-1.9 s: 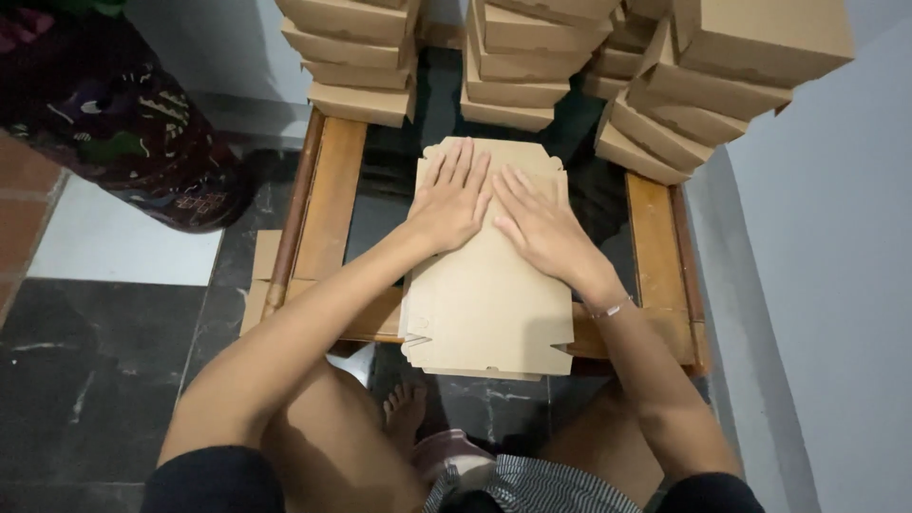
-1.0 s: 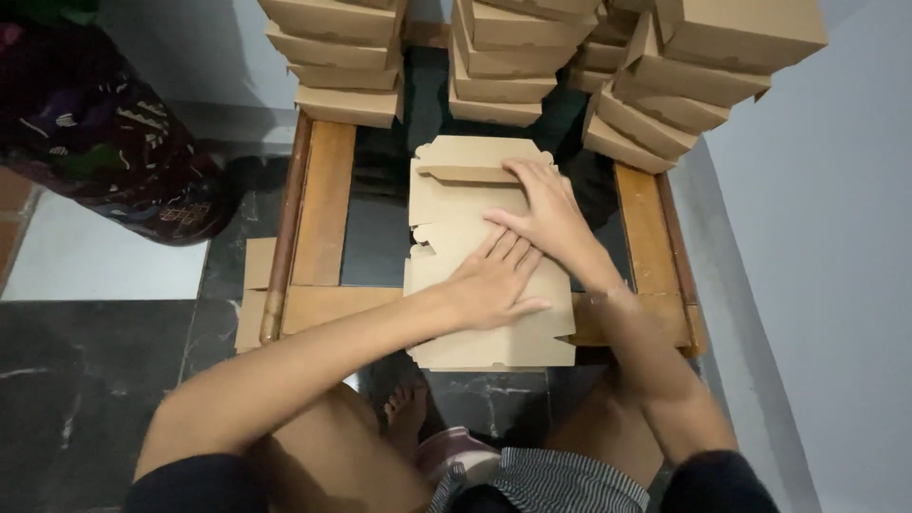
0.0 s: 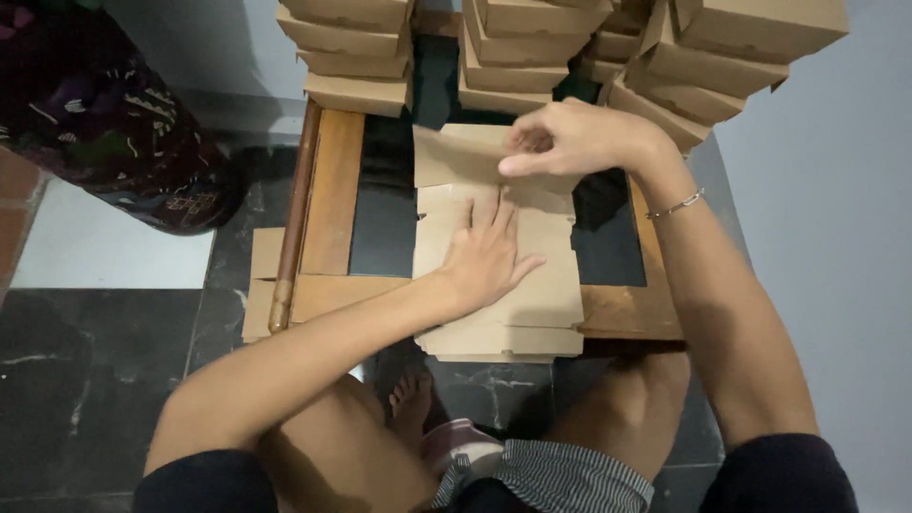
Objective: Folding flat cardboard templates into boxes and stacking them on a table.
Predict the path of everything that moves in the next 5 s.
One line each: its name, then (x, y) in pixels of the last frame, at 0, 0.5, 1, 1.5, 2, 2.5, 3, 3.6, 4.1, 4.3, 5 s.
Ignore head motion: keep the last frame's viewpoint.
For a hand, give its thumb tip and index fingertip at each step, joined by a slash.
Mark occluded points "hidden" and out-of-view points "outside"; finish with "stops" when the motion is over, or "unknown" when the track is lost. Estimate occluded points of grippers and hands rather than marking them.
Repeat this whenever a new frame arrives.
brown cardboard box template: (497, 235) (495, 240) (496, 246) (493, 248) stops
left hand: (545, 258)/(512, 204) (550, 264)/(512, 224) (553, 251)/(524, 227) (583, 321)/(576, 322) (510, 209)/(521, 176) (537, 182)/(529, 146) (535, 178)/(533, 143) (538, 186)/(532, 141) (535, 187)/(526, 134) (522, 190)/(508, 129) (491, 189)/(464, 120)
right hand: (501, 173)/(509, 160) (462, 162)/(487, 180) (476, 192)/(485, 183) (487, 249)/(488, 190) (492, 265)/(495, 214) (496, 281)/(496, 230) (534, 186)/(554, 143) stops

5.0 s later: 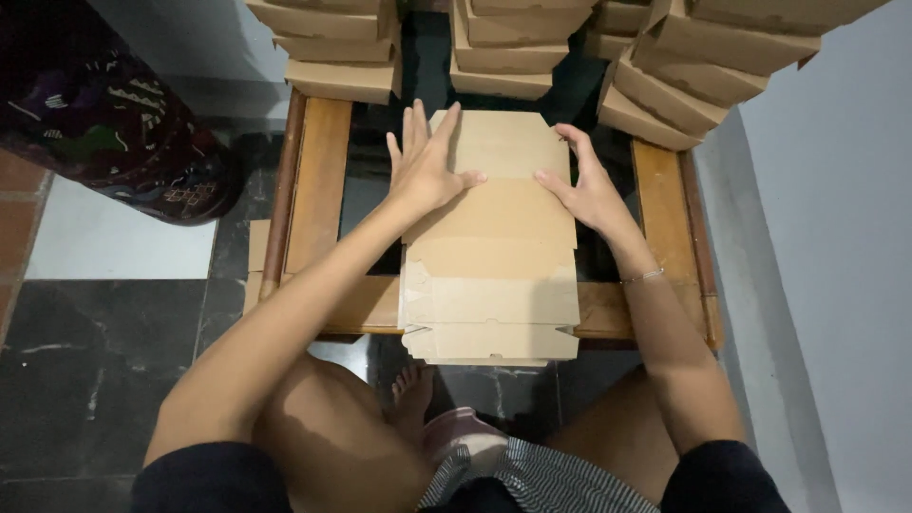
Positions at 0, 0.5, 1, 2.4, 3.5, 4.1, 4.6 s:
left hand: (485, 179)/(456, 105) (462, 180)/(429, 102) (449, 179)/(412, 98) (517, 185)/(486, 96) (467, 182)/(437, 95) (519, 185)/(485, 100) (514, 156)/(496, 112)
right hand: (535, 177)/(556, 128) (537, 179)/(558, 123) (536, 183)/(551, 125) (536, 180)/(554, 123) (536, 180)/(552, 122) (536, 181)/(562, 117) (509, 295)/(499, 169)

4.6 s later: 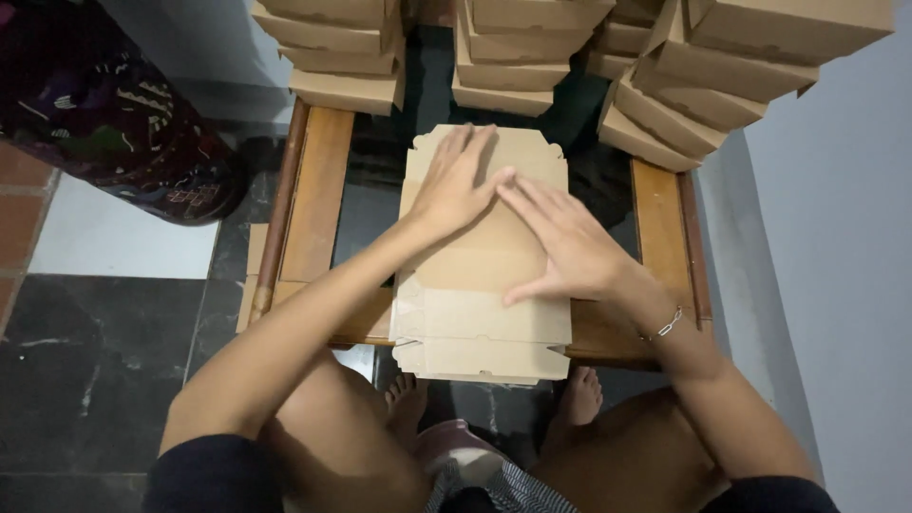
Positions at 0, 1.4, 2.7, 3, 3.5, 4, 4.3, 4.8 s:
brown cardboard box template: (483, 262) (505, 233) (494, 203) (498, 206) (503, 212) (505, 227) (510, 248) (515, 270)
left hand: (512, 174)/(496, 129) (482, 190)/(504, 155) (446, 133)/(433, 127) (451, 137)/(442, 138) (360, 96)/(460, 137) (460, 121)/(490, 189) (494, 190)/(513, 191) (501, 241)/(530, 223)
right hand: (500, 313)/(495, 187) (493, 282)/(497, 243) (494, 261)/(483, 224) (486, 264)/(480, 224) (484, 267)/(478, 227) (483, 268)/(487, 237) (487, 272)/(500, 279) (536, 349)/(533, 321)

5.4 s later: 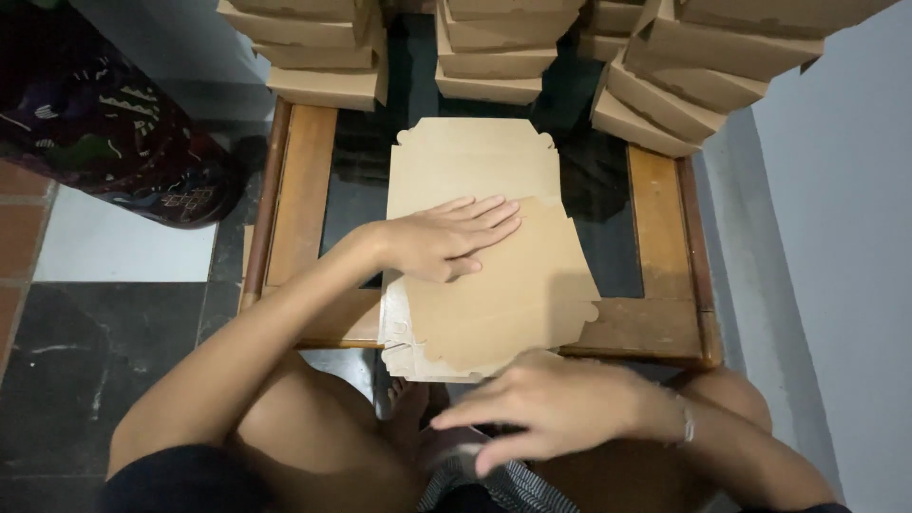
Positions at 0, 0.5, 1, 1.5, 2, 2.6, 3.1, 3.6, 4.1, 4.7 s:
brown cardboard box template: (494, 282) (495, 281) (490, 280) (477, 283) (478, 283) (479, 280) (482, 279) (498, 270) (504, 267) (517, 286)
left hand: (480, 262)/(520, 223) (493, 266)/(517, 226) (483, 241)/(473, 227) (494, 208)/(492, 220) (503, 205)/(506, 211) (513, 203)/(518, 209) (510, 200)/(519, 199) (491, 203)/(488, 204) (466, 200)/(473, 204) (511, 223)/(510, 224)
right hand: (479, 472)/(431, 425) (516, 237)/(518, 190) (513, 237)/(526, 205) (514, 208)/(509, 197) (521, 208)/(521, 197) (532, 198)/(524, 192) (534, 195)/(529, 191) (552, 193)/(548, 187) (554, 189)/(548, 184) (519, 216)/(528, 215)

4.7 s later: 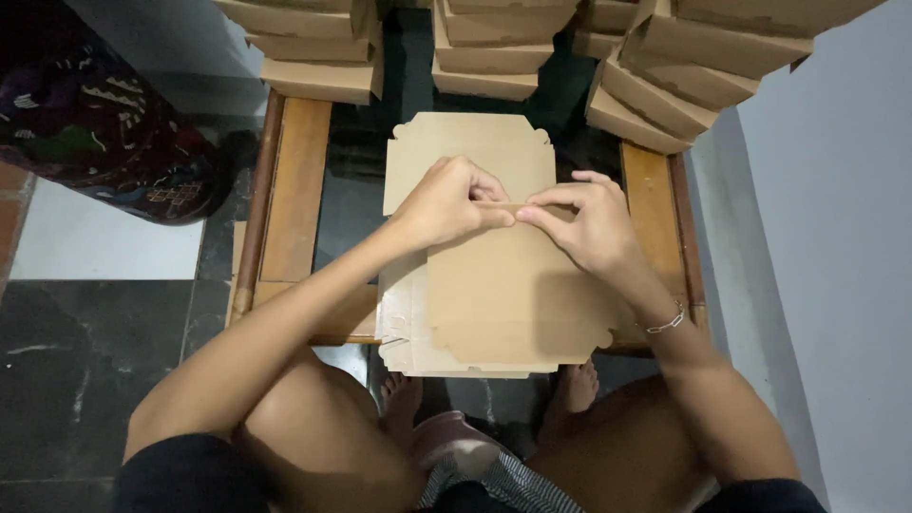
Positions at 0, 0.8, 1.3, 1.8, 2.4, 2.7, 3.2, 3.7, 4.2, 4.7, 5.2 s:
brown cardboard box template: (516, 281) (518, 275) (521, 275) (480, 258) (464, 258) stops
left hand: (511, 219)/(509, 219) (509, 208)/(515, 205) (498, 205)/(500, 204) (436, 181)/(445, 182) (487, 215)/(497, 173) (513, 177)/(500, 130) (487, 187)/(473, 125) (437, 187)/(411, 116) (414, 189)/(385, 115) (441, 191)/(408, 112) (480, 187)/(444, 101)
right hand: (518, 212)/(526, 211) (531, 205)/(534, 206) (535, 206)/(539, 205) (565, 190)/(564, 188) (521, 223)/(515, 204) (515, 222)/(516, 205) (525, 222)/(517, 206) stops

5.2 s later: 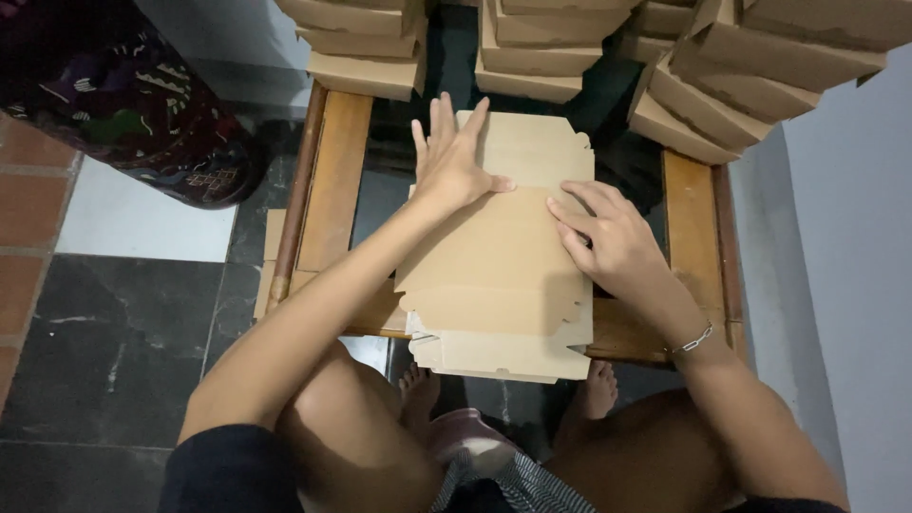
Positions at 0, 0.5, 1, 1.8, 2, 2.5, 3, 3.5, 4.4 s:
brown cardboard box template: (494, 258) (496, 258) (493, 258) (493, 256) (493, 256) (496, 258) (500, 244) (507, 206) (540, 148)
left hand: (515, 188)/(484, 99) (544, 189)/(517, 101) (514, 186)/(481, 103) (454, 186)/(413, 106) (443, 187)/(401, 107) (481, 346)/(526, 208) (486, 308)/(525, 201) (503, 228)/(526, 187) (437, 113)/(440, 78)
right hand: (567, 225)/(551, 204) (565, 226)/(549, 202) (566, 227)/(552, 205) (561, 225)/(550, 210) (563, 226)/(552, 209) (563, 226)/(565, 183) (589, 210)/(571, 187) (654, 176)/(594, 170) (641, 175)/(638, 154)

